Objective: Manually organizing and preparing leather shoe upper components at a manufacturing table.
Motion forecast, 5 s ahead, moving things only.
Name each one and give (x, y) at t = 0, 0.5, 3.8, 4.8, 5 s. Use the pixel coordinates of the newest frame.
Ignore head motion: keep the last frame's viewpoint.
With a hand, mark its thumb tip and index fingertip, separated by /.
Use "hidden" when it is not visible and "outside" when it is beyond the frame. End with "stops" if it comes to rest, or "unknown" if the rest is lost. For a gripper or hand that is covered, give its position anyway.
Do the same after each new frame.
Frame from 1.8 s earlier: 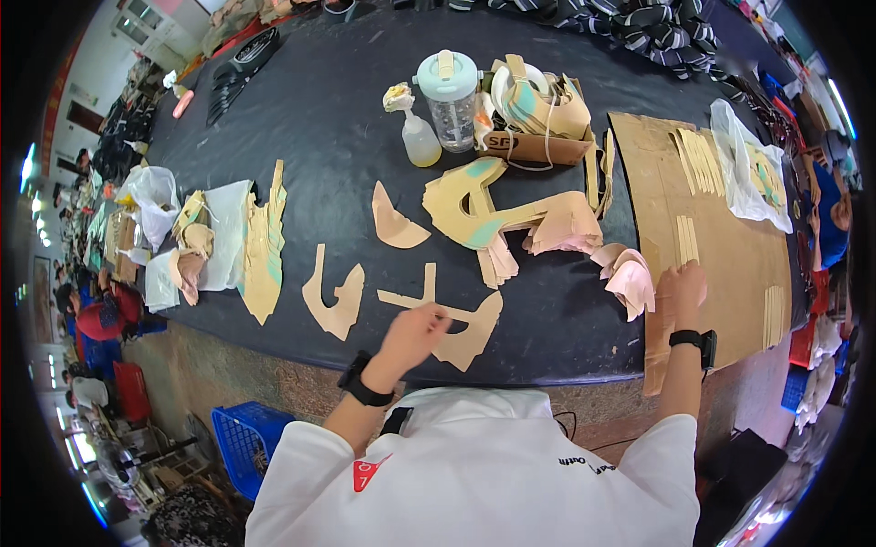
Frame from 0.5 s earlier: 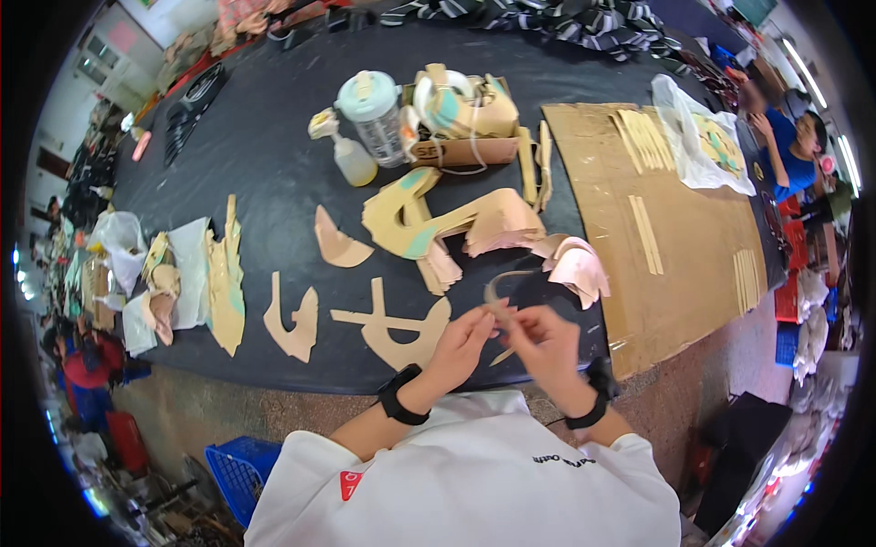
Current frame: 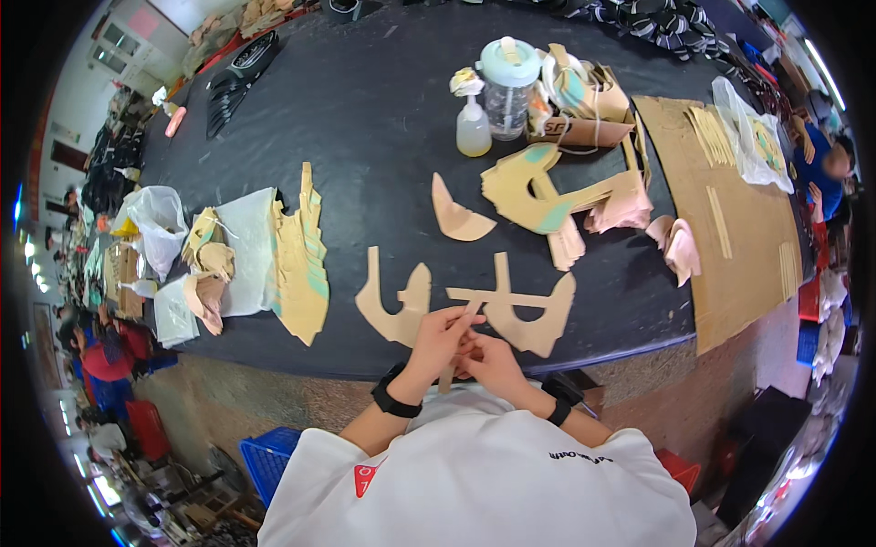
tan U-shaped leather upper piece: (401, 323) (401, 323) (394, 353) (421, 340) (421, 340)
thin tan leather strip: (463, 325) (387, 298) (389, 297) (418, 270) (419, 266)
pinkish curved leather heel piece: (457, 217) (457, 217) (457, 217) (442, 241) (448, 236)
left hand: (470, 316)/(481, 318) (394, 294)/(395, 299) (362, 374)/(373, 362) (421, 267)/(421, 270) (421, 260)/(419, 263)
right hand: (456, 355)/(456, 351) (418, 319)/(414, 299) (721, 524)/(754, 517) (454, 274)/(434, 260) (451, 277)/(433, 264)

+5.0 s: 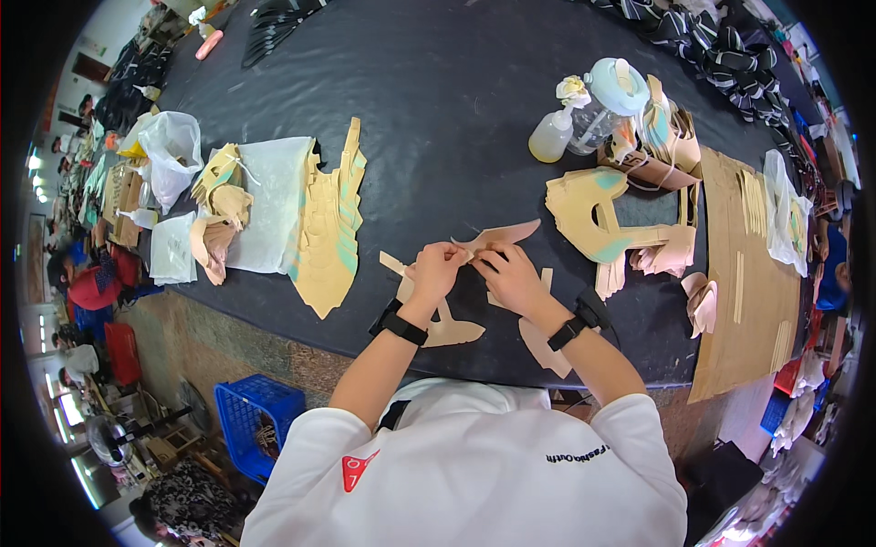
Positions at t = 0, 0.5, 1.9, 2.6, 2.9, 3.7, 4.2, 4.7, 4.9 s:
tan U-shaped leather upper piece: (446, 331) (446, 331) (433, 328) (450, 327) (420, 302) (430, 328) stops
tan leather upper piece with cross strap: (543, 349) (543, 349) (543, 349) (543, 349) (543, 349) (548, 350) (503, 365) (527, 363) (526, 366)
thin tan leather strip: (460, 258) (463, 260) (449, 263) (438, 268) (434, 269) (439, 262) stops
pinkish curved leather heel piece: hidden hidden hidden hidden hidden (687, 292) (690, 288) (580, 272) (578, 268)
left hand: (463, 252)/(458, 254) (455, 262)/(454, 265) (430, 253)/(410, 245) (467, 288)/(464, 253) (470, 286)/(467, 255) (522, 345)/(497, 314) (476, 344)/(449, 309) (528, 296)/(523, 283) (533, 290)/(527, 289)
right hand: (491, 278)/(477, 261) (491, 281)/(475, 262) (476, 274)/(473, 262) (643, 295)/(656, 293) (685, 314)/(695, 314) (697, 302)/(701, 293) (710, 290)/(712, 289) (596, 299)/(595, 278) (590, 306)/(584, 281)

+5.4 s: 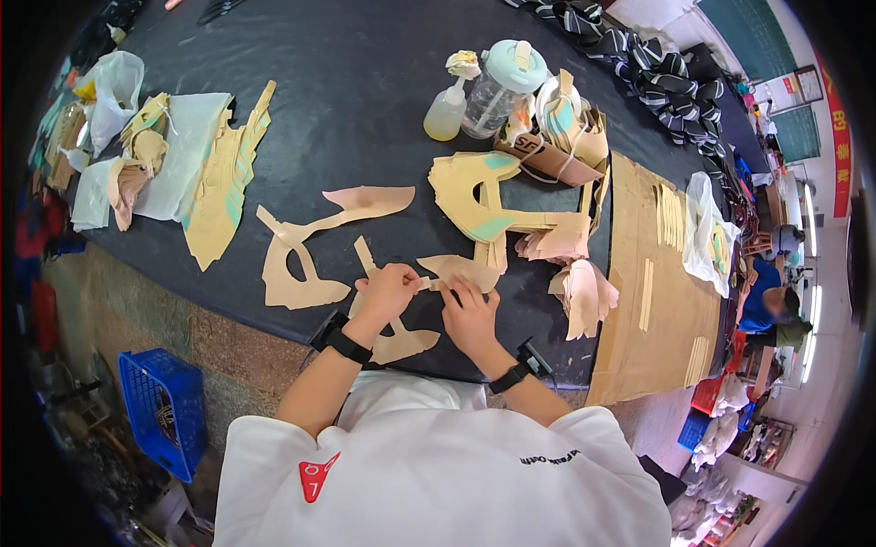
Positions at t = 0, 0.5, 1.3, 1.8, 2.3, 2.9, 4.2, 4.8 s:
tan U-shaped leather upper piece: (285, 289) (285, 289) (285, 289) (285, 289) (285, 289) (285, 289) (378, 285) (467, 202)
tan leather upper piece with cross strap: (393, 345) (400, 343) (399, 343) (382, 330) (468, 278) (469, 199) (464, 195) hidden
thin tan leather strip: (315, 226) (315, 226) (315, 226) (315, 226) hidden hidden (436, 263) (530, 214)
pinkish curved leather heel piece: (370, 201) (370, 201) (370, 201) (370, 201) (370, 201) (370, 201) (455, 262) (544, 237)
pinkish curved leather heel piece: (458, 271) (457, 271) (442, 266) (454, 263) (542, 281) (563, 236) (563, 236) hidden
left hand: (418, 284)/(414, 287) (419, 282)/(416, 285) (418, 282)/(412, 281) (378, 361)/(395, 344) (436, 245)/(452, 236) (461, 173)/(467, 162) (373, 285)/(392, 279) (464, 173)/(471, 169)
right hand: (450, 304)/(444, 285) (444, 310)/(441, 285) (434, 308)/(430, 282) (457, 288)/(454, 270) (558, 271)/(553, 269) (476, 256)/(501, 251) (465, 257)/(464, 253) (569, 212)/(567, 205)

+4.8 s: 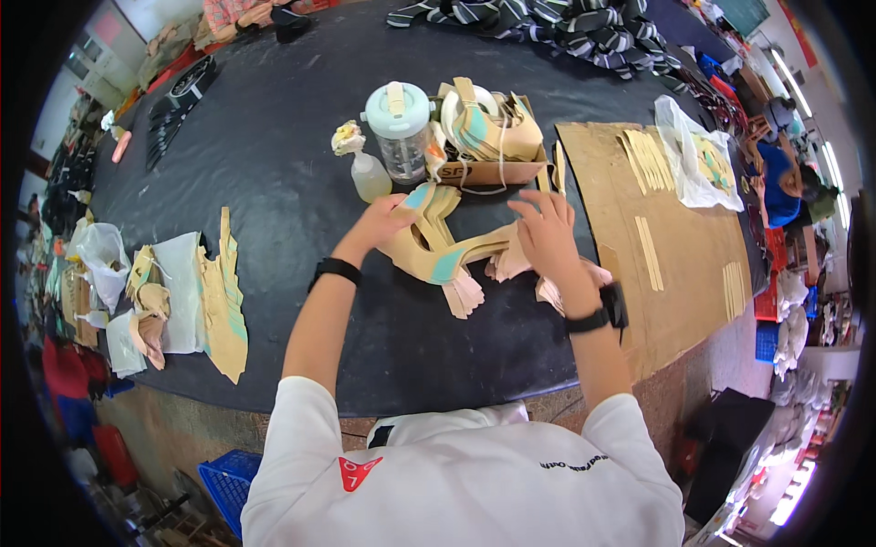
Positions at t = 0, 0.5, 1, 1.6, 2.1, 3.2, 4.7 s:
pinkish curved leather heel piece: (512, 252) (533, 243) hidden hidden hidden hidden hidden
tan U-shaped leather upper piece: hidden hidden hidden (230, 329) (326, 317) (320, 277) (320, 277)
tan U-shaped leather upper piece: hidden hidden hidden hidden hidden (235, 344) (373, 385)
left hand: (416, 221)/(423, 213) (430, 203)/(430, 199) (428, 203)/(418, 185) (260, 340)/(257, 335) (304, 294)/(308, 270) (268, 344)/(269, 329) (355, 356)/(384, 341)
right hand: (521, 222)/(517, 215) (490, 293)/(494, 293) (489, 314)/(503, 307) (363, 373)/(369, 366) (366, 296)/(368, 281) (303, 332)/(296, 323) (400, 374)/(396, 347)

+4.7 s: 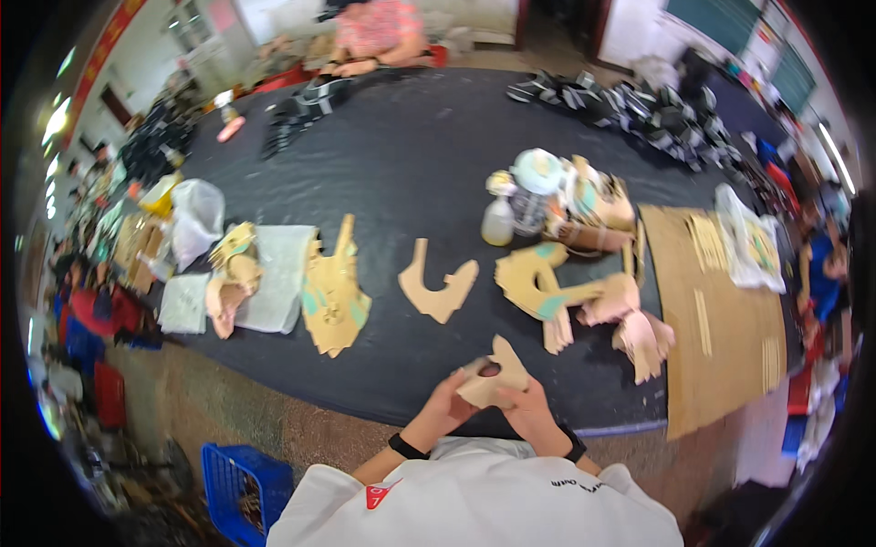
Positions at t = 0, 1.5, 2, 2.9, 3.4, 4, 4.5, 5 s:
thin tan leather strip: hidden (686, 327) (549, 371) (504, 380) (506, 381) (497, 378) (462, 358) (462, 358)
thin tan leather strip: hidden hidden (593, 378) (555, 381) (544, 382) (523, 376) (502, 369) (436, 272)
left hand: (461, 368)/(485, 363) (545, 385)/(544, 371) (544, 348)/(554, 351) (509, 379)/(505, 377) (509, 380)/(504, 379) (476, 369)/(469, 365) (506, 361)/(514, 363) (442, 279)/(444, 281)
right hand: (501, 388)/(499, 366) (679, 330)/(680, 329) (556, 400)/(562, 394) (536, 395)/(531, 397) (525, 394)/(524, 392) (518, 405)/(517, 396) (495, 379)/(483, 386) (462, 299)/(457, 289)

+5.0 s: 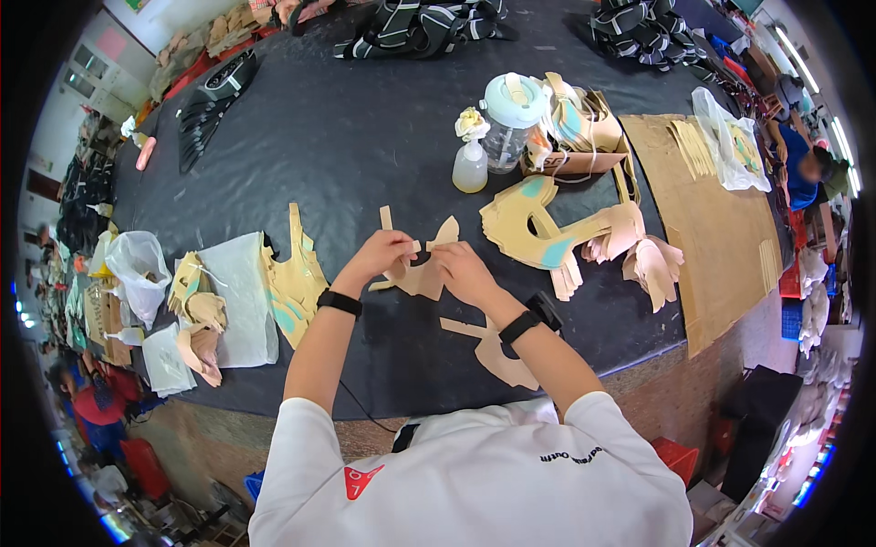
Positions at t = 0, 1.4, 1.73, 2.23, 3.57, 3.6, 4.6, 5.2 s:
tan U-shaped leather upper piece: (419, 279) (419, 279) (413, 275) (409, 272) (415, 369) stops
thin tan leather strip: (408, 253) (412, 254) (407, 244) (411, 309) stops
pinkish curved leather heel piece: hidden hidden hidden hidden (518, 299) (513, 299) (427, 257) (407, 224)
pinkish curved leather heel piece: hidden hidden hidden hidden hidden hidden (448, 225) (470, 202)
left hand: (413, 247)/(416, 248) (423, 247)/(419, 249) (376, 244)/(370, 241) (403, 290)/(410, 268) (509, 279)/(526, 270) (501, 280)/(520, 272) (426, 227)/(446, 230) (392, 218)/(396, 213)
right hand: (442, 264)/(433, 253) (435, 269)/(433, 258) (438, 275)/(431, 255) (518, 293)/(515, 283) (552, 332)/(547, 320) (542, 345)/(533, 335) (438, 281)/(433, 277) (485, 201)/(480, 200)

